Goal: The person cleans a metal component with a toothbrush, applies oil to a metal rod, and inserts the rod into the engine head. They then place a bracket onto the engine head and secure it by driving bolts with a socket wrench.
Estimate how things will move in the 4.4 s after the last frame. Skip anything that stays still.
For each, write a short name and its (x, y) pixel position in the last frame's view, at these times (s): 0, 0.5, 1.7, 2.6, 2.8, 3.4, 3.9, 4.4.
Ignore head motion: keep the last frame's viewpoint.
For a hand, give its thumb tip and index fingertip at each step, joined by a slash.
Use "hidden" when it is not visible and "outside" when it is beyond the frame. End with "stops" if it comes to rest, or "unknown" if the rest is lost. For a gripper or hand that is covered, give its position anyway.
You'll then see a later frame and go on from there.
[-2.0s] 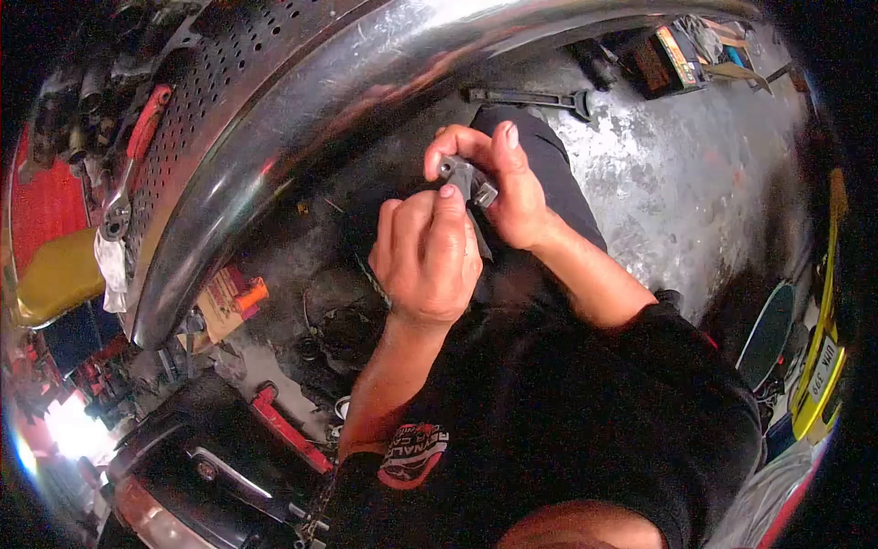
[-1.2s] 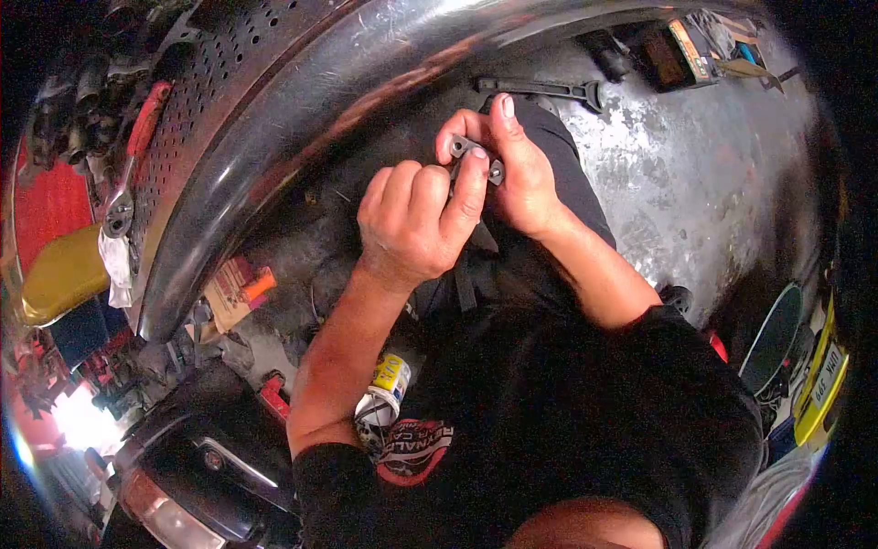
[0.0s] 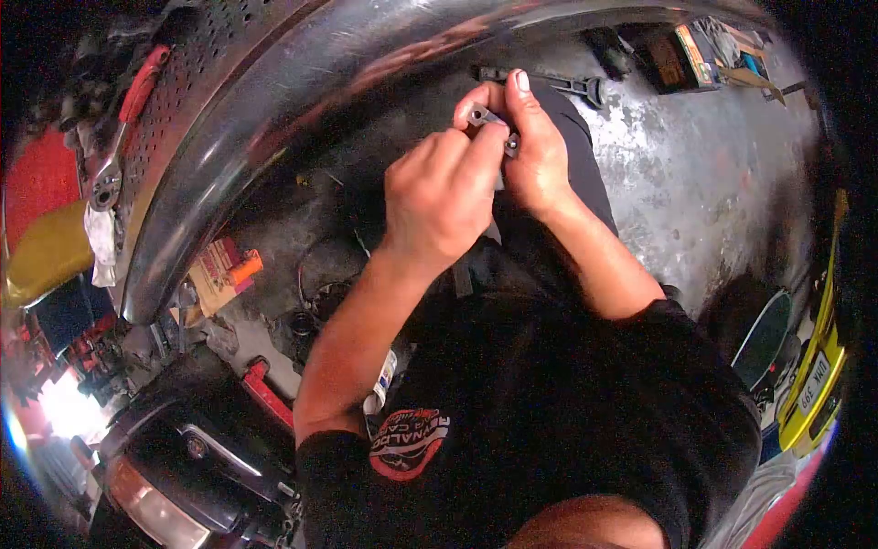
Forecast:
small metal bracket (camshaft cap): (492, 129) (497, 124) (511, 126) (521, 132) (526, 131) (505, 123) (505, 116) (503, 116)
gray piece of sandpaper: (495, 199) (486, 237) (475, 181) (490, 182) (483, 172) (486, 242) stops
left hand: (493, 163)/(498, 129) (491, 158)/(499, 124) (512, 160)/(514, 132) (517, 164)/(526, 138) (517, 164)/(526, 133) (497, 161)/(505, 127) (492, 151)/(500, 121) (490, 153)/(492, 121)
right hand: (518, 71)/(459, 122) (522, 68)/(463, 117) (530, 71)/(474, 112) (539, 73)/(479, 116) (541, 75)/(482, 116) (523, 72)/(469, 113) (523, 65)/(467, 105) (517, 66)/(468, 104)

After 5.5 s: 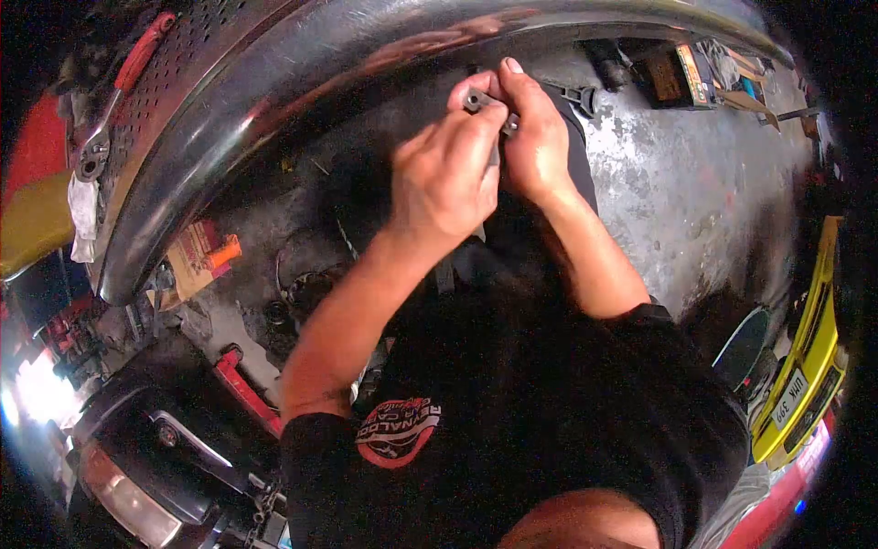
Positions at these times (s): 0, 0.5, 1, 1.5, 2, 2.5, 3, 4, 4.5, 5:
small metal bracket (camshaft cap): (491, 111) (506, 119) (503, 111) (516, 115) (533, 122) (509, 108) (509, 102) (558, 194) (596, 185) (641, 246)
gray piece of sandpaper: (492, 155) (477, 237) (475, 233) (484, 150) (492, 145) (478, 237) (467, 238) (492, 323) (363, 293) hidden
left hand: (488, 138)/(500, 111) (496, 154)/(506, 122) (494, 143)/(499, 119) (515, 148)/(518, 125) (525, 149)/(530, 137) (506, 145)/(514, 122) (492, 126)/(487, 95) (521, 351)/(565, 256) (391, 265)/(368, 260) outside
right hand: (515, 62)/(455, 98) (526, 70)/(466, 107) (528, 67)/(468, 99) (546, 69)/(481, 100) (555, 73)/(495, 100) (537, 67)/(471, 98) (541, 66)/(482, 90) (605, 125)/(503, 174) (628, 147)/(567, 144) (662, 247)/(653, 213)

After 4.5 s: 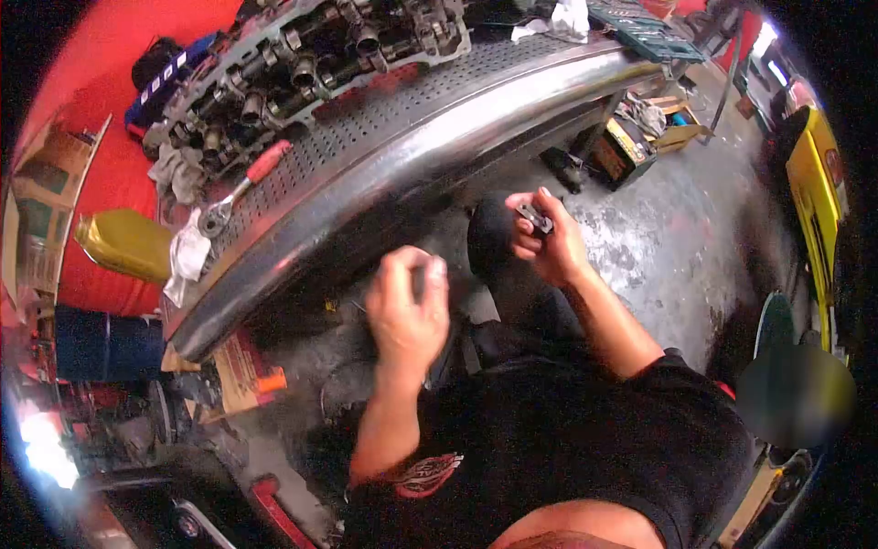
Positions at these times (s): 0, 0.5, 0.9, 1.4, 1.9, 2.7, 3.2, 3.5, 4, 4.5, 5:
small metal bracket (camshaft cap): (535, 218) (594, 256) (611, 265) (556, 217) (660, 233) hidden hidden hidden hidden (679, 469) hidden
left hand: (432, 261)/(420, 260) (403, 138)/(375, 99) (394, 177)/(365, 140) (427, 126)/(382, 130) (555, 140)/(537, 136) unknown
right hand: (542, 190)/(511, 202) (607, 248)/(591, 232) (623, 258)/(615, 242) (562, 212)/(550, 206) (666, 227)/(658, 222) unknown

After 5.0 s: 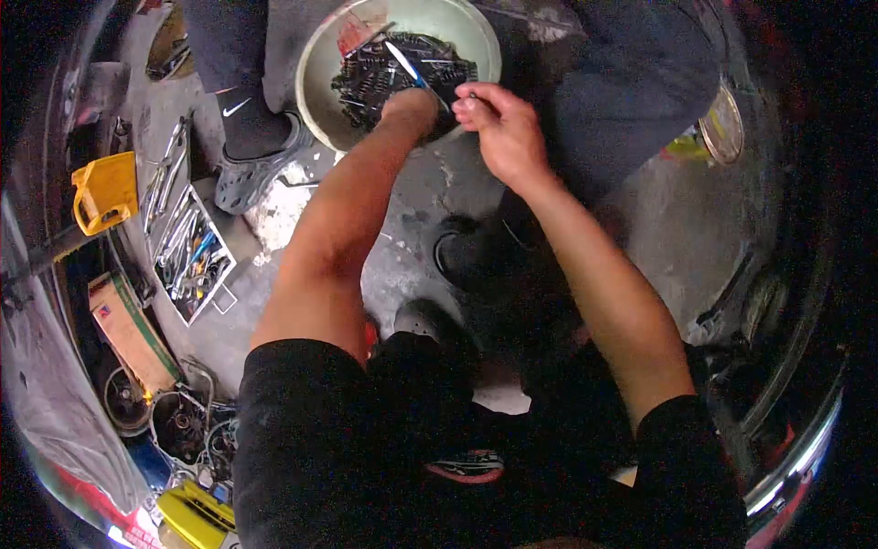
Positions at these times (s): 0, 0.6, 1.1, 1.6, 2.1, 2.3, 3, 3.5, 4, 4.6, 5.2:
small metal bracket (camshaft cap): hidden hidden (467, 93) (463, 94) (423, 81) (422, 83) (417, 89) hidden hidden (418, 75) (429, 91)
blue and white toothbrush: (413, 73) (413, 73) (432, 71) (416, 83) (394, 102) (409, 122) (385, 111) (341, 109) (326, 114) (354, 114) (386, 116)
left hand: (427, 107)/(421, 109) (428, 93)/(418, 92) (403, 60)/(406, 53) (376, 113)/(376, 114) (378, 141)/(381, 117) (399, 154)/(402, 132) (375, 155)/(376, 124) (339, 138)/(331, 116) (329, 140)/(322, 120) (353, 124)/(355, 125) (366, 150)/(370, 129)
right hand: (465, 101)/(458, 94) (438, 71)/(444, 78) (478, 77)/(460, 80) (468, 84)/(447, 90) (417, 70)/(401, 82) (421, 73)/(402, 88) (414, 79)/(400, 92) (387, 122)/(388, 120) (388, 124)/(397, 112) (415, 53)/(396, 72) (422, 72)/(410, 85)

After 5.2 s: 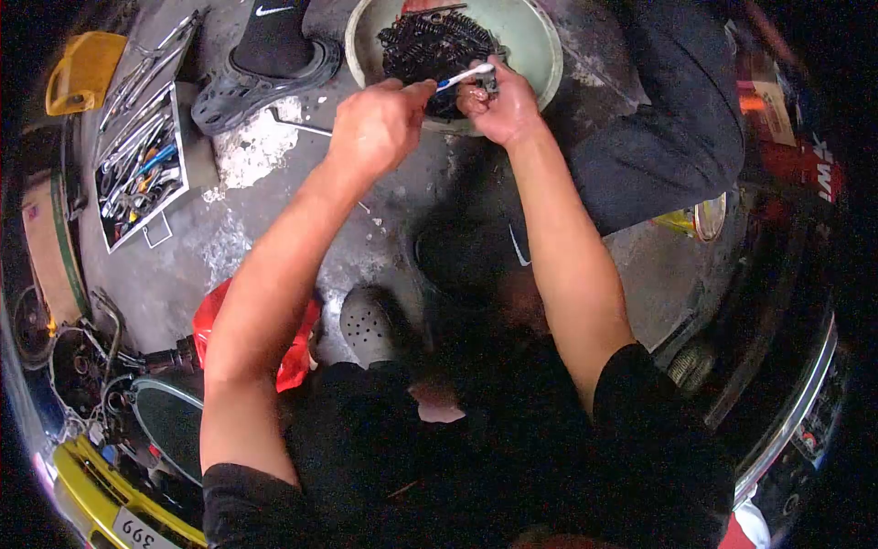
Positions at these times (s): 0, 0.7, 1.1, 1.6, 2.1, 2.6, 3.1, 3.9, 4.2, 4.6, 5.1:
blue and white toothbrush: (451, 81) (442, 69) (461, 112) (459, 101) (461, 88) (412, 62) (392, 48) (404, 58) (399, 56) (392, 54) (392, 54)
left hand: (418, 104)/(431, 85) (413, 96)/(425, 80) (435, 129)/(451, 121) (432, 124)/(440, 110) (415, 121)/(439, 91) (379, 89)/(382, 74) (361, 71)/(361, 62) (370, 85)/(370, 71) (397, 94)/(405, 69) (497, 72)/(489, 76) (464, 103)/(456, 98)
right hand: (488, 59)/(474, 66) (489, 59)/(481, 65) (488, 59)/(483, 71) (489, 58)/(482, 69) (499, 60)/(472, 72) (456, 59)/(456, 76) (451, 104)/(446, 101) (488, 52)/(478, 37) (503, 58)/(494, 33) (503, 55)/(502, 33) (499, 85)/(495, 72)

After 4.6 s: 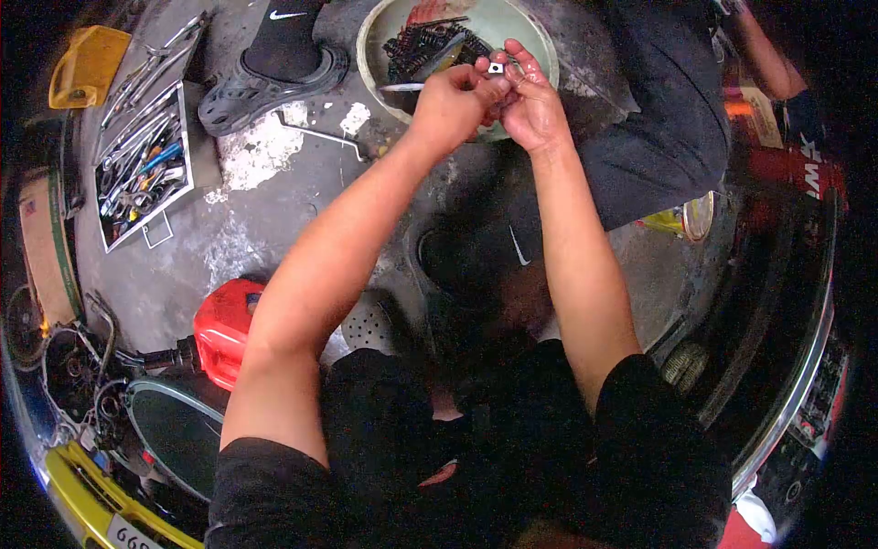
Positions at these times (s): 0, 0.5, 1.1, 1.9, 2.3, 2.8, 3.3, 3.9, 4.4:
small metal bracket (camshaft cap): (498, 75) hidden hidden (458, 71) (477, 68) (481, 74) hidden hidden (763, 505)
left hand: (502, 83)/(494, 86) (465, 112)/(457, 107) (450, 114)/(446, 113) (462, 70)/(463, 69) (476, 74)/(465, 72) (478, 72)/(474, 67) (446, 78)/(440, 67) (453, 100)/(465, 73) (764, 436)/(733, 416)
right hand: (507, 67)/(506, 46) (499, 95)/(497, 83) (479, 103)/(476, 104) (493, 64)/(488, 68) (491, 60)/(484, 64) (492, 59)/(489, 59) (490, 79)/(490, 70) (524, 71)/(521, 78) (761, 515)/(766, 491)

